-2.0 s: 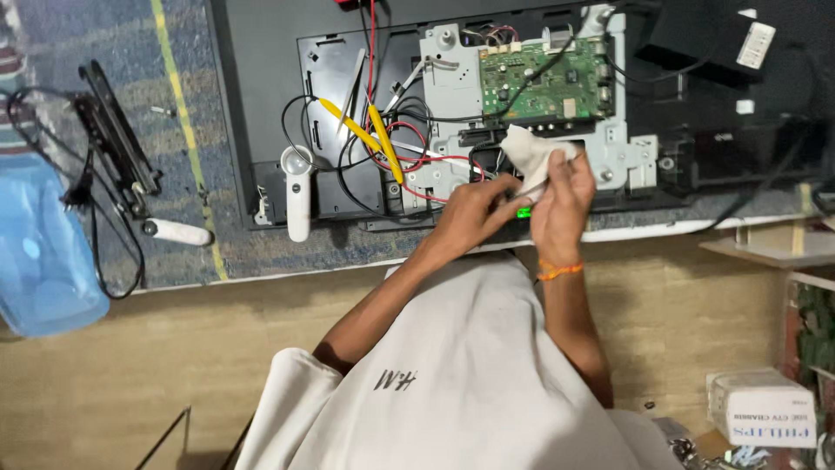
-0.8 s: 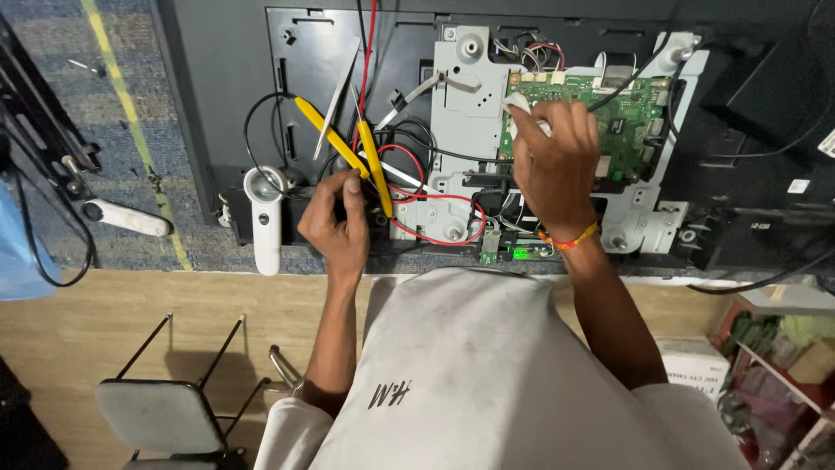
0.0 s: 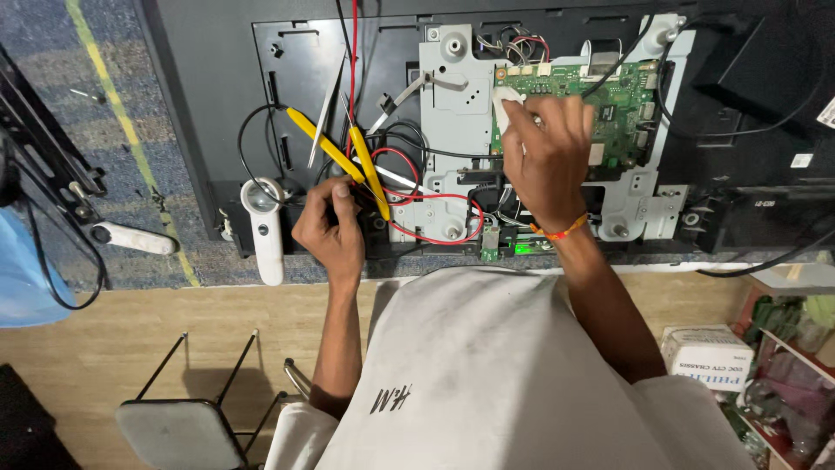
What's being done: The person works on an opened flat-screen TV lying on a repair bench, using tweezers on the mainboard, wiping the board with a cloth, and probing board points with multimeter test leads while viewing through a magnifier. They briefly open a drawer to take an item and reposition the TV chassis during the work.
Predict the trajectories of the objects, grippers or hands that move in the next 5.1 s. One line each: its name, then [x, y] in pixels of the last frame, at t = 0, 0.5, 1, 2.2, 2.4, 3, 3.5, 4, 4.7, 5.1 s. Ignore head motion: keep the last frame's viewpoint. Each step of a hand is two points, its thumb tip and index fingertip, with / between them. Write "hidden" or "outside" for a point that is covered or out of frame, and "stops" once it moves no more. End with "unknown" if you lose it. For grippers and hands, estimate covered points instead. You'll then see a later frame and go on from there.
white cloth: [506, 104] [508, 102] [510, 102] [501, 98] [504, 97] [499, 92] stops
left hand: [340, 184]/[344, 180] [343, 183]/[348, 182] [335, 181]/[342, 179] [330, 171]/[339, 169] [330, 171]/[339, 168] [328, 166]/[337, 164] [322, 167]/[333, 164] [320, 165]/[332, 164] [321, 163]/[331, 160] [320, 159]/[332, 156]
right hand: [518, 123]/[505, 98] [491, 126]/[504, 116] [496, 130]/[507, 110] [485, 122]/[496, 105] [489, 121]/[499, 105] [478, 124]/[496, 102] [477, 116]/[489, 97] [482, 117]/[495, 94] [482, 116]/[493, 96] [477, 114]/[490, 85]

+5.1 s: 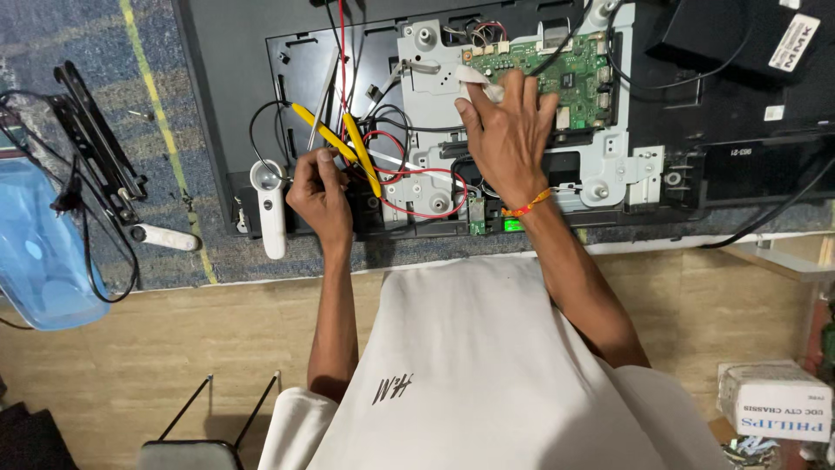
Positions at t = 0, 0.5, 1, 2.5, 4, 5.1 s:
white cloth: [475, 80] [471, 81] [591, 128] [689, 101] [695, 104] [695, 104]
white handheld magnifier: [270, 208] [270, 208] [270, 208] [334, 155] [467, 99] [470, 100]
left hand: [323, 152]/[335, 153] [323, 149]/[334, 150] [321, 154]/[332, 156] [344, 163]/[334, 146] [473, 120]/[461, 94] [476, 123]/[463, 95]
right hand: [458, 104]/[467, 78] [474, 99]/[472, 83] [617, 117]/[596, 108] [705, 119]/[701, 99] [485, 125]/[500, 72] [489, 122]/[502, 71]

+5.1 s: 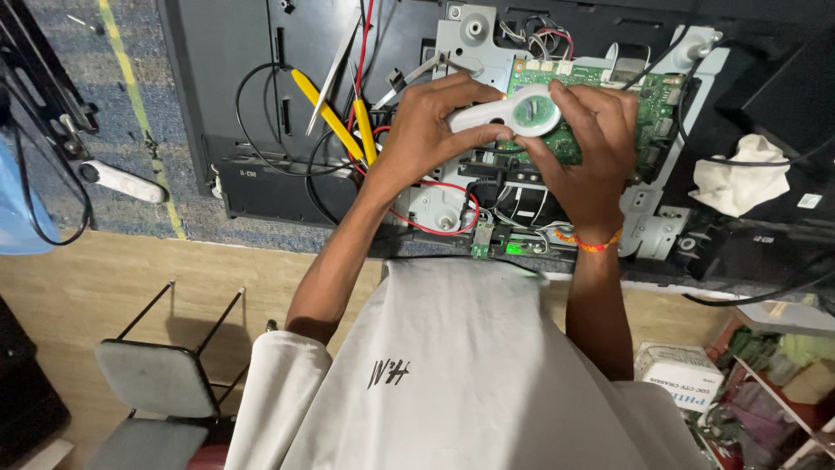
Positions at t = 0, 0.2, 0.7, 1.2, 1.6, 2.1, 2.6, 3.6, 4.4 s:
white handheld magnifier: [506, 114] [504, 108] [502, 99] [500, 92] [499, 87] [502, 89] [506, 111] [523, 152] [517, 129]
left hand: [506, 138]/[498, 98] [504, 132]/[495, 94] [501, 121]/[491, 78] [501, 114]/[493, 70] [503, 108]/[494, 68] [503, 124]/[496, 68] [488, 144]/[484, 116] [480, 127]/[467, 135] [482, 131]/[478, 126]
right hand: [519, 134]/[552, 87] [519, 131]/[551, 83] [518, 119]/[547, 82] [515, 112]/[548, 76] [514, 106]/[544, 70] [518, 108]/[550, 64] [518, 139]/[555, 88] [562, 221]/[582, 135] [540, 172]/[584, 115]

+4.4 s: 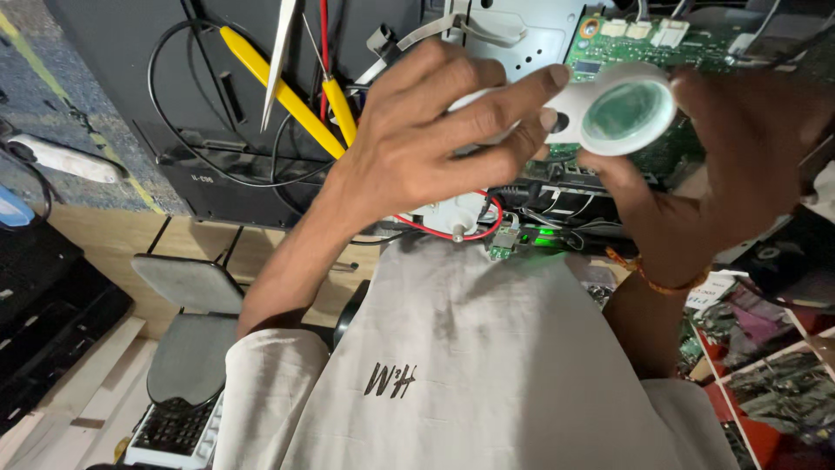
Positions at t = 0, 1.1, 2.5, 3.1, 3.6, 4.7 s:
white handheld magnifier: [568, 114] [544, 60] outside outside outside [227, 79]
left hand: [515, 123]/[510, 126] [504, 83]/[515, 67] [525, 25]/[515, 2] outside outside [233, 89]/[208, 89]
right hand: [590, 161]/[676, 88] [580, 98]/[639, 66] [616, 52]/[677, 17] [726, 11]/outside [721, 72]/[726, 57] [612, 224]/[616, 220]

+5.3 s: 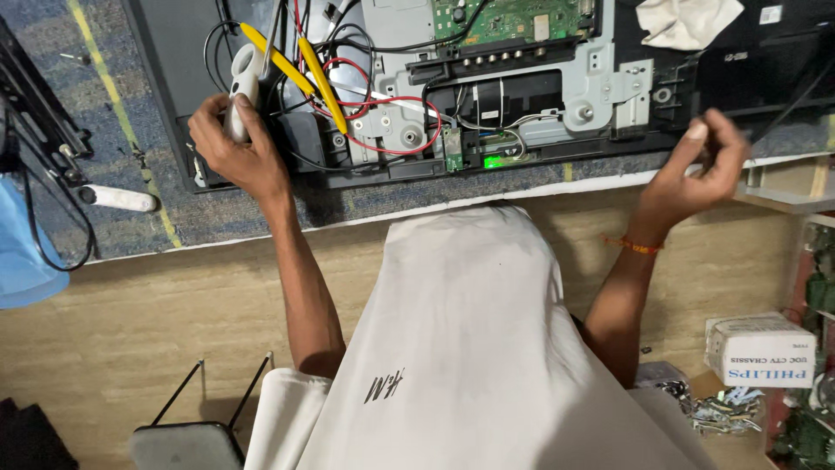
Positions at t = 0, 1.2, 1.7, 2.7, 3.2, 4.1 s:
white handheld magnifier: [243, 89] [243, 86] [246, 84] [178, 58] stops
left hand: [238, 97]/[227, 103] [243, 102]/[234, 104] [260, 95]/[237, 94] [200, 91]/[169, 75] [165, 90]/[147, 87] [536, 441]/[543, 433]
right hand: [700, 125]/[707, 116] [695, 114]/[693, 104] [718, 93]/[718, 93] outside outside [721, 43]/[720, 35]

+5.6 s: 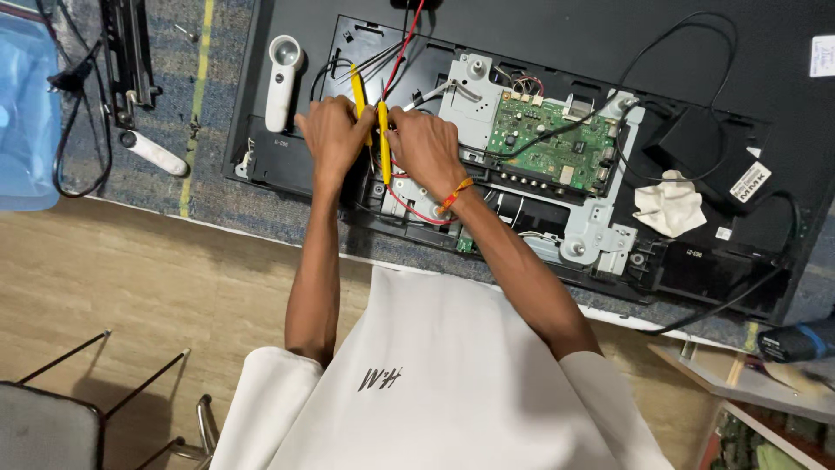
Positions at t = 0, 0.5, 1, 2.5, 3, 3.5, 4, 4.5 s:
yellow probe with black lead: [359, 102] [278, 105] [393, 131] [416, 109] stops
yellow probe with red lead: [385, 142] [385, 145] [567, 173] [633, 165] [556, 157] [546, 157] stops
left hand: [370, 109]/[352, 122] [284, 114]/[295, 111] [409, 132]/[404, 118] [435, 116]/[427, 104] stops
right hand: [386, 131]/[394, 116] [387, 144]/[375, 128] [542, 159]/[572, 162] [621, 142]/[626, 136] [530, 135]/[537, 133] stops

